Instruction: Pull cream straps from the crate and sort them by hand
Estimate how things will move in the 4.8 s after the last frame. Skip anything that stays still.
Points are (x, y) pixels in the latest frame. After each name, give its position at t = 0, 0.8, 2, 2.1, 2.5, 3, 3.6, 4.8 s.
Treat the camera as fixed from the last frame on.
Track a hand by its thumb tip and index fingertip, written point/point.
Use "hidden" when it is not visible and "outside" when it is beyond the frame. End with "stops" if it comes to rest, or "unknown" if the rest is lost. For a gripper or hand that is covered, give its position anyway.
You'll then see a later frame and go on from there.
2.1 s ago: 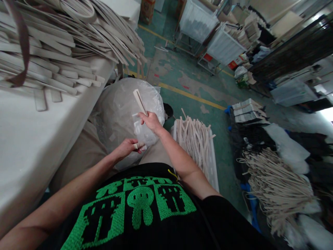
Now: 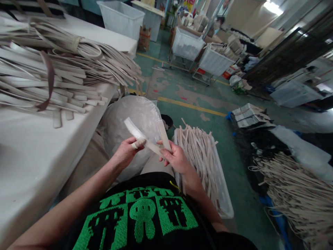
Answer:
cream strap: (151, 147) (150, 137) (143, 132) (144, 132) (153, 148) (161, 159) (148, 173) (156, 151)
cream strap: (166, 141) (179, 140) (177, 143) (175, 142) (166, 143) (183, 147) (167, 145) (175, 138)
clear plastic sleeve: (131, 127) (134, 125) (138, 129) (140, 131) (152, 147) (161, 159) (148, 173) (156, 151)
left hand: (148, 142)/(145, 142) (155, 138)/(151, 135) (155, 140)/(150, 138) (157, 142)/(153, 140) (162, 158)/(157, 159) (153, 148)/(162, 160) (139, 134)/(140, 133) (148, 163)/(145, 167)
right hand: (158, 149)/(155, 145) (164, 144)/(160, 132) (166, 147)/(161, 137) (168, 144)/(162, 135) (158, 147)/(150, 146) (167, 151)/(164, 153) (155, 151)/(156, 154) (163, 140)/(164, 146)

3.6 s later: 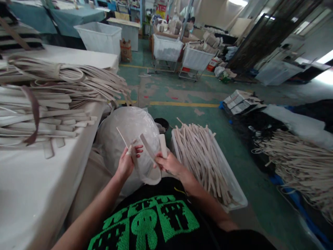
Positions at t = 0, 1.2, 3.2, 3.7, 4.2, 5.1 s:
cream strap: (150, 182) (156, 158) hidden hidden hidden hidden
cream strap: (164, 149) (171, 141) hidden hidden (206, 176) (164, 152)
clear plastic sleeve: (150, 182) (156, 158) hidden hidden hidden hidden
left hand: (134, 144)/(136, 144) (150, 171)/(148, 176) (145, 175)/(146, 171) (144, 177)/(146, 173) (141, 164)/(141, 159) (152, 152)/(151, 149)
right hand: (153, 159)/(155, 161) (159, 145)/(161, 151) unknown

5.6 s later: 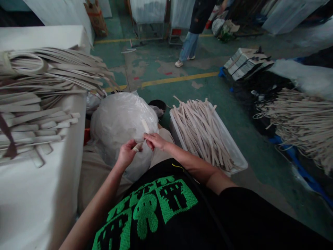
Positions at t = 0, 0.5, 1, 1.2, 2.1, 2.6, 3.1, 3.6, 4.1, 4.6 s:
cream strap: (147, 131) (140, 136) (132, 140) (136, 148) (129, 116) (125, 110) (142, 146) (139, 145) (132, 136) (140, 137)
clear plastic sleeve: (140, 141) (137, 140) (133, 138) (131, 137) (134, 137) (135, 135) (122, 137) (124, 136) (110, 132) (96, 140)

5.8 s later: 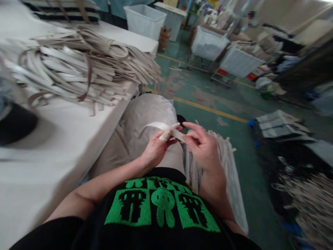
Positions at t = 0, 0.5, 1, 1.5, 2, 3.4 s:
cream strap: (172, 131) (166, 126) (155, 126) (152, 127) (185, 164) (198, 147)
clear plastic sleeve: (154, 126) (146, 123) (139, 124) (148, 126) (180, 161) (198, 147)
left hand: (174, 129)/(180, 127) (162, 123)/(172, 121) (157, 125)/(166, 125) (163, 132)/(166, 134) (141, 130)/(145, 127) (181, 153)/(179, 153)

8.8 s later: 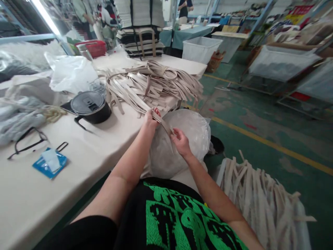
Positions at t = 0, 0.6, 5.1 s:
bunch of cream straps: (140, 106) (141, 107) (165, 130)
left hand: (152, 109)/(154, 106) (150, 115)/(157, 112) (186, 138)/(186, 140)
right hand: (169, 134)/(171, 128) (169, 141)/(172, 144) unknown

